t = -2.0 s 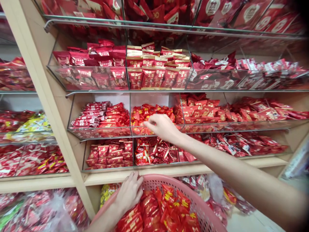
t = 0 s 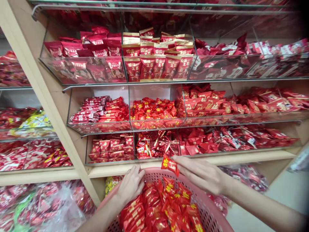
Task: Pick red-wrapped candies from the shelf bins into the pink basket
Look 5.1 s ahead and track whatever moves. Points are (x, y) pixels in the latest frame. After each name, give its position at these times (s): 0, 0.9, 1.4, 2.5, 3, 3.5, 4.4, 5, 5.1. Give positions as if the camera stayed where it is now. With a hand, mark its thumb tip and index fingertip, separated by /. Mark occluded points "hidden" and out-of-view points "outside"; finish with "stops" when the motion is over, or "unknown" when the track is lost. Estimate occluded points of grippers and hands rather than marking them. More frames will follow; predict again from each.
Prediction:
pink plastic basket: (159, 206) (161, 231) (161, 229) outside outside (162, 230) (159, 228) (160, 212) (160, 210)
small red-wrapped candy: hidden hidden hidden hidden hidden hidden outside (161, 192) (158, 157)
right hand: (190, 176)/(177, 173) (192, 230)/outside outside outside outside outside outside (160, 197)/(164, 194) (157, 161)/(159, 162)

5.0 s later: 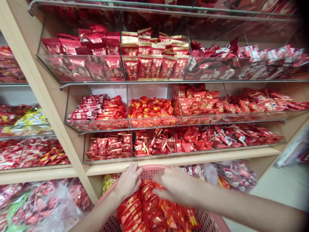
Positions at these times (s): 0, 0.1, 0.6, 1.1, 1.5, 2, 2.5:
pink plastic basket: (157, 205) (156, 203) (157, 194) (157, 192) (158, 193) (157, 189) (158, 211)
small red-wrapped candy: (157, 186) (155, 153) (159, 116) hidden hidden hidden hidden
red candy with yellow print: hidden hidden hidden hidden hidden (160, 109) (169, 183)
right hand: (157, 190)/(161, 188) (154, 156)/(156, 158) (157, 116)/(164, 116) (159, 119)/(164, 119) (161, 116)/(163, 117) (160, 107)/(163, 114) (176, 182)/(180, 189)

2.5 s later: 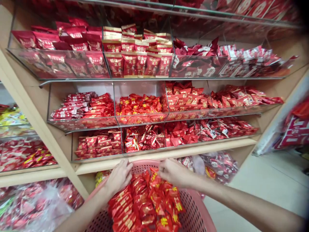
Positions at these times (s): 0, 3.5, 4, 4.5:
pink plastic basket: (147, 203) (140, 181) (141, 177) (144, 172)
left hand: (130, 173)/(133, 171) (111, 171)/(114, 169) (114, 170)/(116, 162) (122, 165)/(120, 161)

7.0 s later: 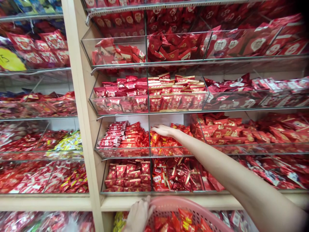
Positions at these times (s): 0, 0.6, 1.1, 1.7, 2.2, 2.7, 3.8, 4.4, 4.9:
pink plastic basket: (176, 217) (178, 221) (181, 226) outside outside outside outside outside outside
red candy with yellow print: hidden hidden hidden hidden hidden hidden (163, 140) (169, 136) outside
left hand: (151, 206)/(149, 197) (151, 206)/(149, 197) (152, 206)/(149, 199) (154, 206)/(151, 202) (153, 206)/(150, 199) (152, 206)/(150, 199) (153, 207)/(150, 199) (154, 208)/(150, 206) (156, 209)/(150, 209)
right hand: (151, 129)/(152, 131) (157, 137)/(155, 134) (171, 127)/(175, 125) (169, 130)/(175, 127) (175, 128)/(176, 131) (176, 135)/(173, 135) (165, 139)/(164, 139) (172, 131)/(171, 134) outside

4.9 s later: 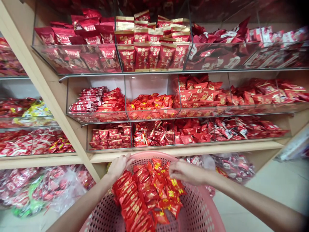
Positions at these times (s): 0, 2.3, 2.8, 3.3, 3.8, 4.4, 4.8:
pink plastic basket: (151, 198) (148, 173) stops
red candy with pale print: hidden hidden hidden (162, 108) (159, 94) (162, 107) (166, 99)

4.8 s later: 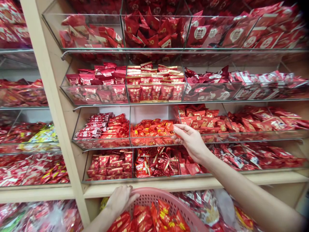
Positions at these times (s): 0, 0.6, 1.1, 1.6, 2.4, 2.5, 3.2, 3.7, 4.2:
pink plastic basket: (152, 214) (153, 215) (152, 220) (152, 225) (150, 230) (151, 231) outside outside outside
red candy with pale print: (170, 128) (172, 144) (170, 155) (172, 173) (167, 191) (168, 191) (168, 199) (167, 196) (165, 196)
right hand: (174, 129)/(173, 126) (177, 143)/(174, 143) (174, 160)/(172, 154) (173, 180)/(172, 161) (165, 198)/(164, 188) (164, 198)/(164, 186) (168, 195)/(167, 196) (167, 202)/(163, 187) (166, 206)/(162, 189)

